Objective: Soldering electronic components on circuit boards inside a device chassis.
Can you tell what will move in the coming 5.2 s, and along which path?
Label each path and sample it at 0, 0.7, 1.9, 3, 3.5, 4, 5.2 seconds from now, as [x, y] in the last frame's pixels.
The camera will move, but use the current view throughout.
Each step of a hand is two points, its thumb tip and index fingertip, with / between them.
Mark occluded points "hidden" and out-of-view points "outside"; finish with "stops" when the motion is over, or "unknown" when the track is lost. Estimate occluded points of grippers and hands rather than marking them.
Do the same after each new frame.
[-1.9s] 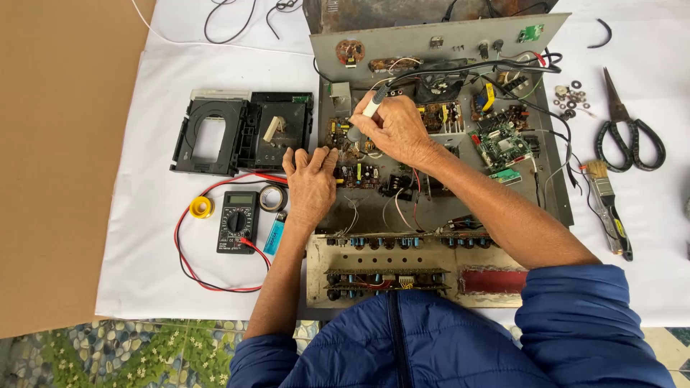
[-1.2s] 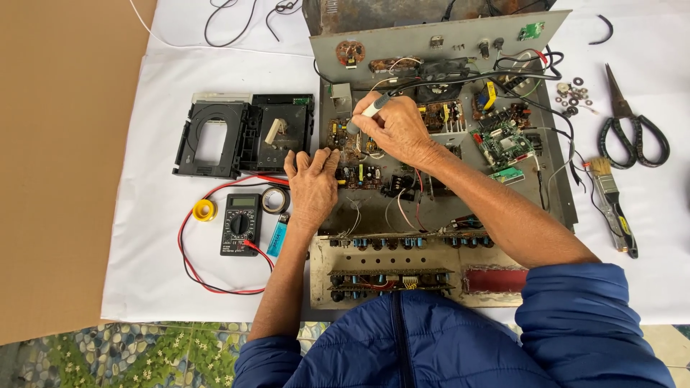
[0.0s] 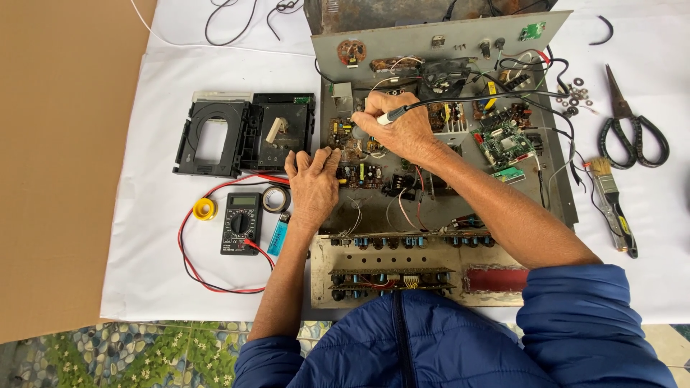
white and grey soldering iron: [382, 121] [375, 103] [382, 96] [385, 96] [382, 100] [383, 98] [400, 89]
right hand: [358, 113]/[370, 123] [359, 109]/[362, 104] [370, 97]/[370, 93] [372, 99]/[374, 96] [372, 103]/[371, 100] [373, 101]/[374, 97] [393, 91]/[389, 96]

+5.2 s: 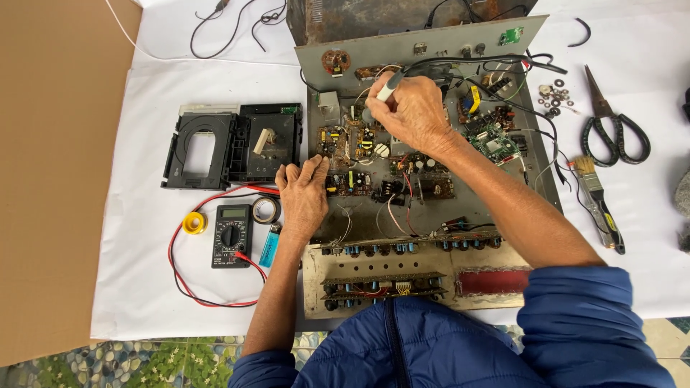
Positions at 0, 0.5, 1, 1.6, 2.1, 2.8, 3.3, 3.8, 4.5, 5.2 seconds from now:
white and grey soldering iron: [383, 96] [395, 119] [400, 114] [415, 101] [415, 100] [414, 89] [408, 89] stops
left hand: [317, 184]/[325, 160] [320, 187]/[326, 163] [321, 186]/[327, 163] [320, 186]/[326, 163] [321, 188]/[326, 163] [319, 183]/[325, 159] [352, 157]/[361, 142] [361, 148]/[369, 136] [355, 162]/[362, 153] [380, 140]/[385, 135]
right hand: [376, 98]/[372, 103] [386, 122]/[384, 116] [389, 116]/[388, 111] [399, 100]/[407, 103] [402, 103]/[409, 102] [403, 93]/[406, 101] [400, 94]/[400, 107] [402, 91]/[401, 100] [398, 95]/[399, 104] [397, 95]/[400, 105]

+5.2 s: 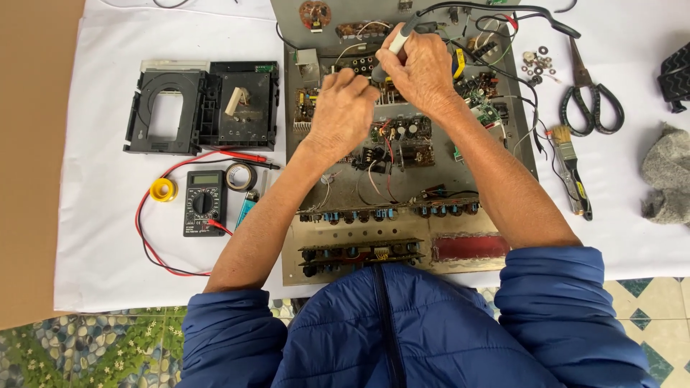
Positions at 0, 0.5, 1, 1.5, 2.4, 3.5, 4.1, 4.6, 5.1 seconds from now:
white and grey soldering iron: [395, 46] [395, 46] [401, 43] [397, 47] [521, 78] [473, 124] [476, 126] stops
left hand: [364, 102]/[369, 97] [381, 117]/[394, 101] [379, 116]/[386, 109] [384, 115]/[386, 107] [377, 126]/[394, 102] [390, 126]/[390, 107] [385, 129]/[397, 104] stops
right hand: [383, 51]/[385, 63] [383, 51]/[388, 67] [392, 49]/[396, 67] [386, 52]/[392, 71] [522, 62]/[513, 64] [455, 132]/[465, 119] stops

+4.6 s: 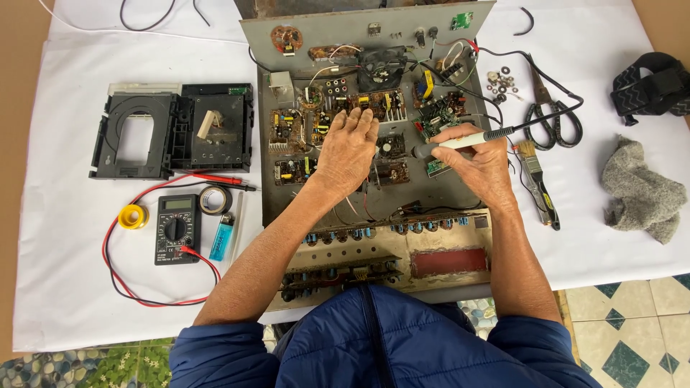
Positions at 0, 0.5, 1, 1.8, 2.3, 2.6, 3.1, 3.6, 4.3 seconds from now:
white and grey soldering iron: [452, 144] [453, 142] [454, 143] [464, 149] [460, 149] [462, 146] stops
right hand: [429, 149]/[433, 139] [430, 150]/[437, 140] [431, 147]/[438, 139] [448, 151]/[454, 141] [441, 151]/[448, 142] [441, 149]/[448, 141] [444, 149]/[451, 141] stops

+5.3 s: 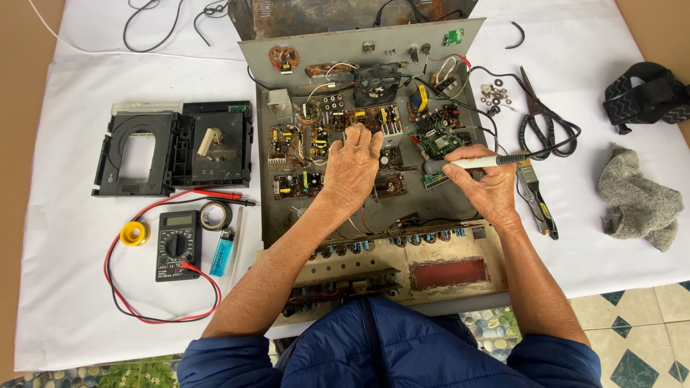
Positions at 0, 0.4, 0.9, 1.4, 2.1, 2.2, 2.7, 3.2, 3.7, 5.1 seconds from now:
white and grey soldering iron: [460, 164] [463, 162] [461, 161] [463, 163] [458, 161] [456, 158] [460, 160] [473, 169] [471, 171] [510, 154]
left hand: [365, 164]/[379, 135] [365, 165]/[379, 136] [364, 166]/[378, 136] [366, 165]/[378, 135] [369, 163]/[380, 136] [370, 167]/[377, 146] [374, 162]/[383, 138] [376, 167]/[379, 152] [400, 195]/[383, 136] [370, 167]/[375, 157]
right hand: [442, 164]/[449, 155] [444, 163]/[452, 155] [442, 164]/[449, 156] [444, 165]/[451, 158] [439, 161]/[446, 155] [440, 158]/[446, 152] [445, 162]/[450, 156] [454, 169]/[458, 163] [450, 173]/[457, 167] [489, 150]/[498, 144]

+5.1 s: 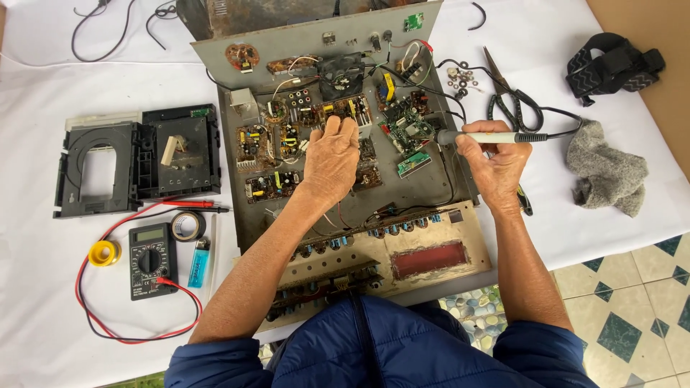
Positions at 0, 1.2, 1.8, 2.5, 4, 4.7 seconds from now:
white and grey soldering iron: [477, 138] [426, 122] [422, 122] [417, 119] [456, 122] [484, 127]
left hand: [344, 162]/[347, 152] [348, 153]/[352, 133] [343, 154]/[352, 135] [342, 157]/[351, 136] [340, 162]/[349, 139] [344, 156]/[351, 132]
right hand: [456, 136]/[464, 129] [409, 127]/[412, 122] [403, 125]/[408, 119] [402, 122]/[407, 119] [438, 121]/[441, 118] [468, 123]/[472, 121]

